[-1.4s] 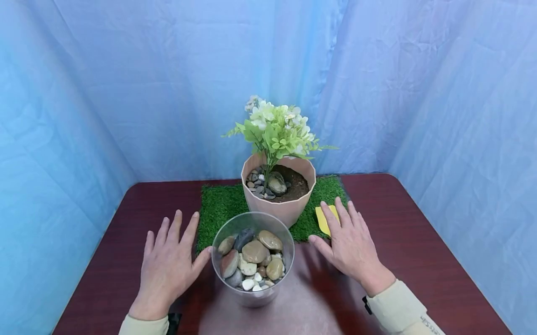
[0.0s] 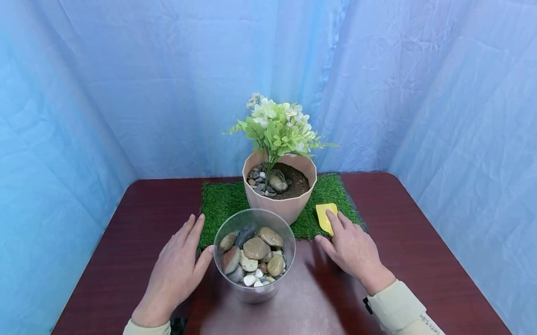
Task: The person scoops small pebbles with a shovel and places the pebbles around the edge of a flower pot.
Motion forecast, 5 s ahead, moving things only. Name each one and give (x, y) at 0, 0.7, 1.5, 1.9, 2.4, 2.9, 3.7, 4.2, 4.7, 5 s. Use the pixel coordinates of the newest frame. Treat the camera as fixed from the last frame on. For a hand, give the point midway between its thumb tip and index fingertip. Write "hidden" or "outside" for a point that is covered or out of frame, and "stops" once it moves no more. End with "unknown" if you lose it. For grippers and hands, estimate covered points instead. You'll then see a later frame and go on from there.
clear plastic container of pebbles: (254, 255) (255, 254) (257, 255) (263, 254) (268, 254) (273, 254) (277, 253) stops
yellow shovel with wooden handle: (326, 218) (326, 218) (326, 218) (326, 218) (326, 218) (326, 218) (329, 219) (329, 221) (333, 215) (339, 204)
brown oval pebble: (228, 241) (228, 241) (230, 242) (235, 242) (240, 242) (244, 242) stops
reddish-brown and gray pebble: (231, 260) (231, 260) (233, 260) (238, 261) (243, 260) (249, 260) (253, 261) stops
left hand: (210, 230) (228, 250) (242, 260) (248, 260) (254, 260) (260, 260) stops
right hand: (324, 223) (323, 225) (322, 227) (322, 227) (323, 227) (325, 229) (336, 239) (338, 245) (349, 237) (357, 225)

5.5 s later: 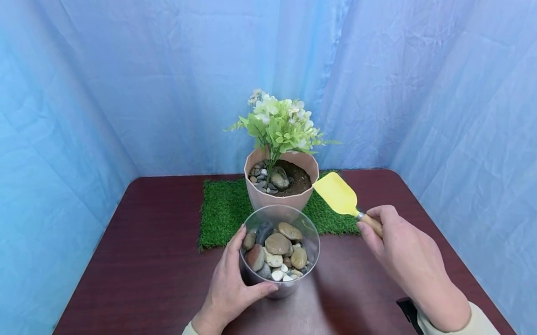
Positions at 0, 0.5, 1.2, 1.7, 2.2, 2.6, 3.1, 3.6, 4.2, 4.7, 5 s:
yellow shovel with wooden handle: (339, 196) (311, 221) (285, 236) (275, 240) (270, 240) (265, 239) (264, 240) (262, 239) (269, 239) (272, 240) (274, 239)
right hand: (367, 222) (342, 239) (315, 244) (305, 240) (296, 237) (289, 234) (285, 237) (283, 239) (294, 240) (291, 244) (294, 245)

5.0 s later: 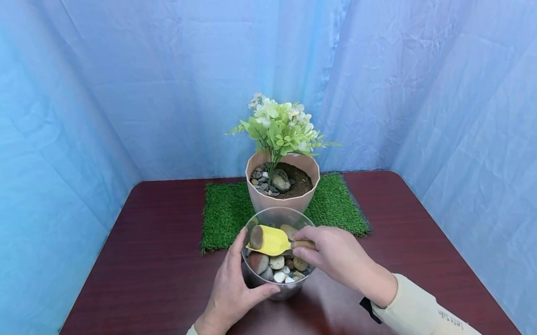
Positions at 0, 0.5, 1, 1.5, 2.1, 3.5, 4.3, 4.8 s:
yellow shovel with wooden handle: (275, 241) (278, 239) (290, 217) (301, 193) (303, 179) (290, 173) (288, 169) (291, 168)
brown oval pebble: (256, 236) (258, 233) (271, 210) (284, 186) (288, 173) hidden hidden hidden
right hand: (295, 247) (297, 246) (311, 227) (323, 204) (320, 187) (305, 177) stops

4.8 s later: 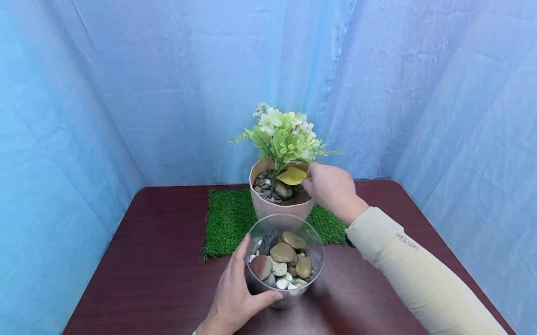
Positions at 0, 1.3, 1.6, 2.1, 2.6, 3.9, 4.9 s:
yellow shovel with wooden handle: (294, 176) (308, 194) (301, 216) (298, 246) (294, 263) (282, 261) (276, 258)
right hand: (308, 181) (332, 207) (328, 228) (326, 251) (327, 261) (312, 257) (303, 253)

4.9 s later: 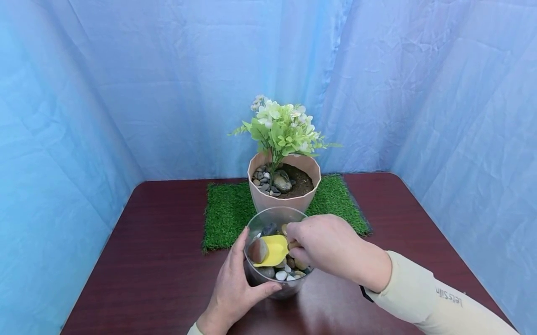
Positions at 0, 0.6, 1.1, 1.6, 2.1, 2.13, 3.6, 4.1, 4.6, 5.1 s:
yellow shovel with wooden handle: (275, 249) (273, 249) (273, 248) (275, 247) (278, 247) (278, 247) (287, 227) (299, 204) (308, 187) (310, 176)
reddish-brown and gray pebble: (258, 250) (258, 250) (258, 249) (258, 249) (260, 248) (260, 248) (270, 224) (281, 199) (292, 181) (296, 172)
right hand: (302, 245) (296, 247) (297, 248) (297, 248) (297, 246) (298, 245) (311, 233) (322, 212) (327, 194) (325, 183)

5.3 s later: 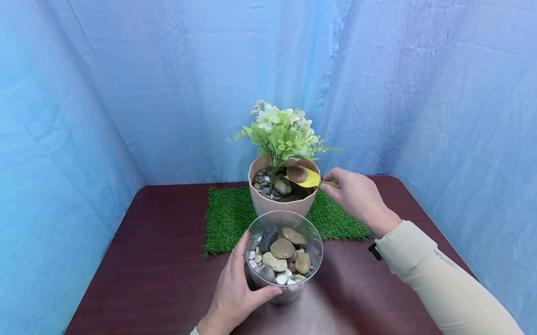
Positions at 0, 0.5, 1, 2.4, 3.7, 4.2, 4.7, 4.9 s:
yellow shovel with wooden handle: (309, 179) (308, 175) (304, 174) (305, 181) (310, 188) (308, 208) (307, 230) (308, 236)
right hand: (324, 183) (319, 179) (318, 176) (322, 182) (331, 191) (336, 213) (335, 235) (336, 240)

